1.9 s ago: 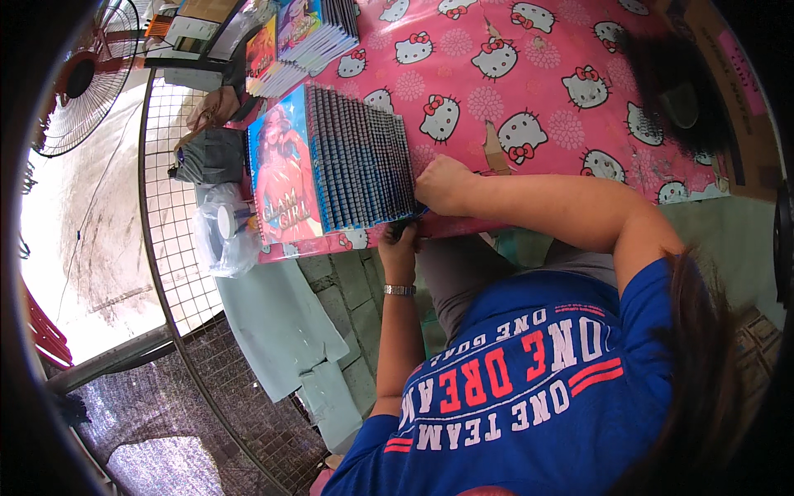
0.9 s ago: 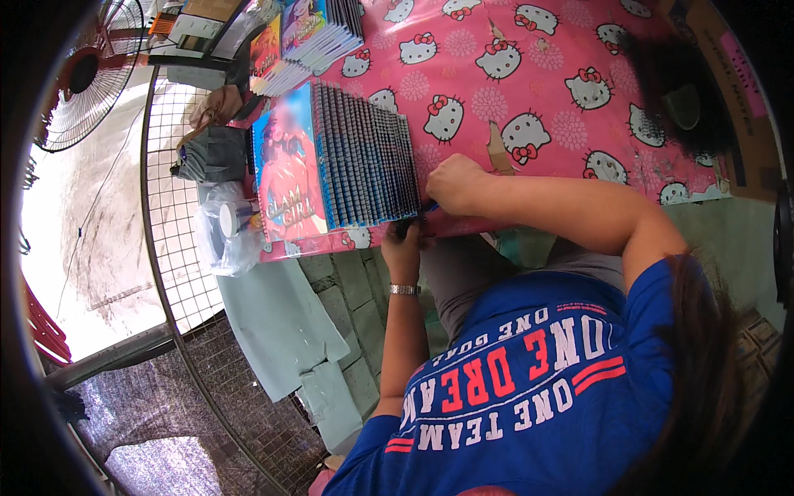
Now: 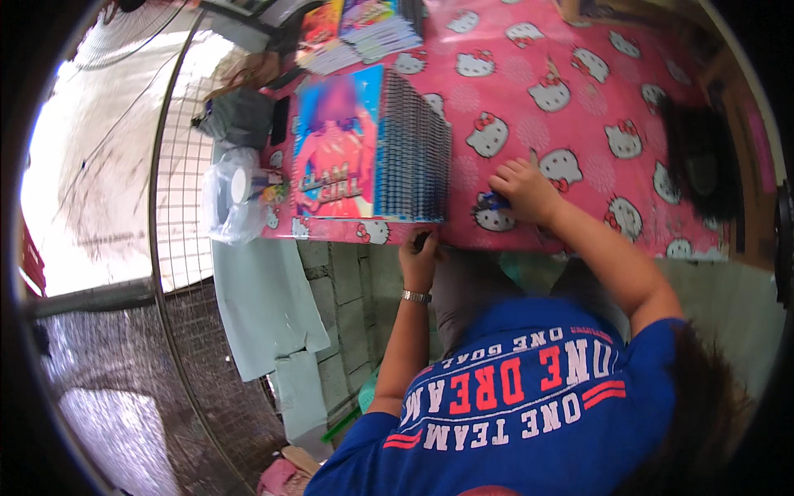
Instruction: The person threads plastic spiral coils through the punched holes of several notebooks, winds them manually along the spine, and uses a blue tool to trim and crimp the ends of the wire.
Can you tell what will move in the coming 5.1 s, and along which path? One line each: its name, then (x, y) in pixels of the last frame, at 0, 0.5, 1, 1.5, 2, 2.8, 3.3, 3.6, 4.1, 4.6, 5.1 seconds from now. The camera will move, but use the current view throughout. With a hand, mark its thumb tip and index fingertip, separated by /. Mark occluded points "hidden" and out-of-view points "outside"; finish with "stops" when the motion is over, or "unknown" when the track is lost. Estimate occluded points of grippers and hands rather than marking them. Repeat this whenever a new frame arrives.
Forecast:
blue-handled cutting pliers: (495, 201) (493, 216) (486, 221) (449, 265) (514, 222) (427, 218) (438, 209) (431, 212) (443, 206) (446, 210) (445, 212)
bunch of black coil offcuts: (419, 239) (423, 233) (431, 234) (434, 241) (218, 212) hidden hidden hidden hidden hidden hidden
left hand: (433, 231)/(432, 231) (436, 223)/(436, 219) (447, 228)/(444, 222) (418, 233)/(431, 228) (200, 215)/(217, 216) (407, 156)/(390, 134) (401, 161)/(391, 133) (396, 167)/(391, 135) stops
right hand: (502, 203)/(497, 184) (502, 225)/(490, 207) (489, 236)/(475, 219) (460, 259)/(437, 244) (519, 229)/(505, 205) (437, 231)/(421, 193) (439, 225)/(433, 197) (439, 228)/(438, 215) (447, 222)/(440, 199) stops

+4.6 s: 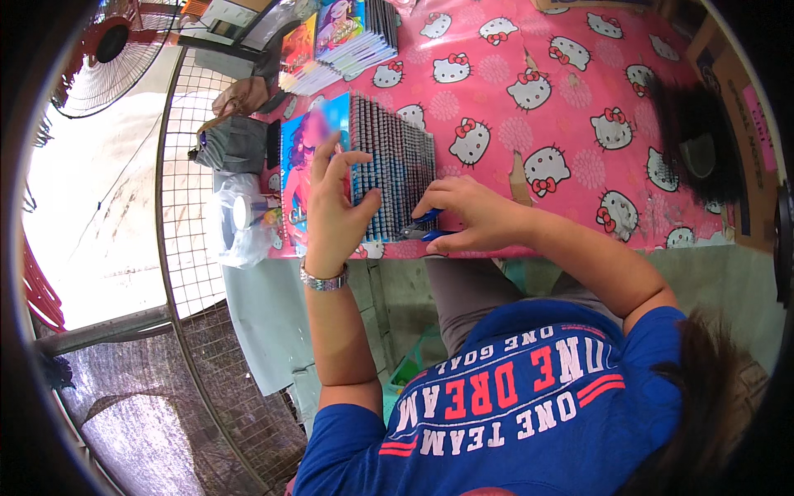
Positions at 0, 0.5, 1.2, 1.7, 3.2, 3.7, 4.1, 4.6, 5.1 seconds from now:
blue-handled cutting pliers: (426, 227) (426, 229) (436, 227) (434, 227) (441, 221) (441, 222) stops
right hand: (434, 241)/(420, 215) (431, 240)/(421, 217) (442, 249)/(430, 228) (438, 248)/(430, 232) (442, 242)/(432, 223) (443, 243)/(436, 227) (445, 243)/(433, 221) stops

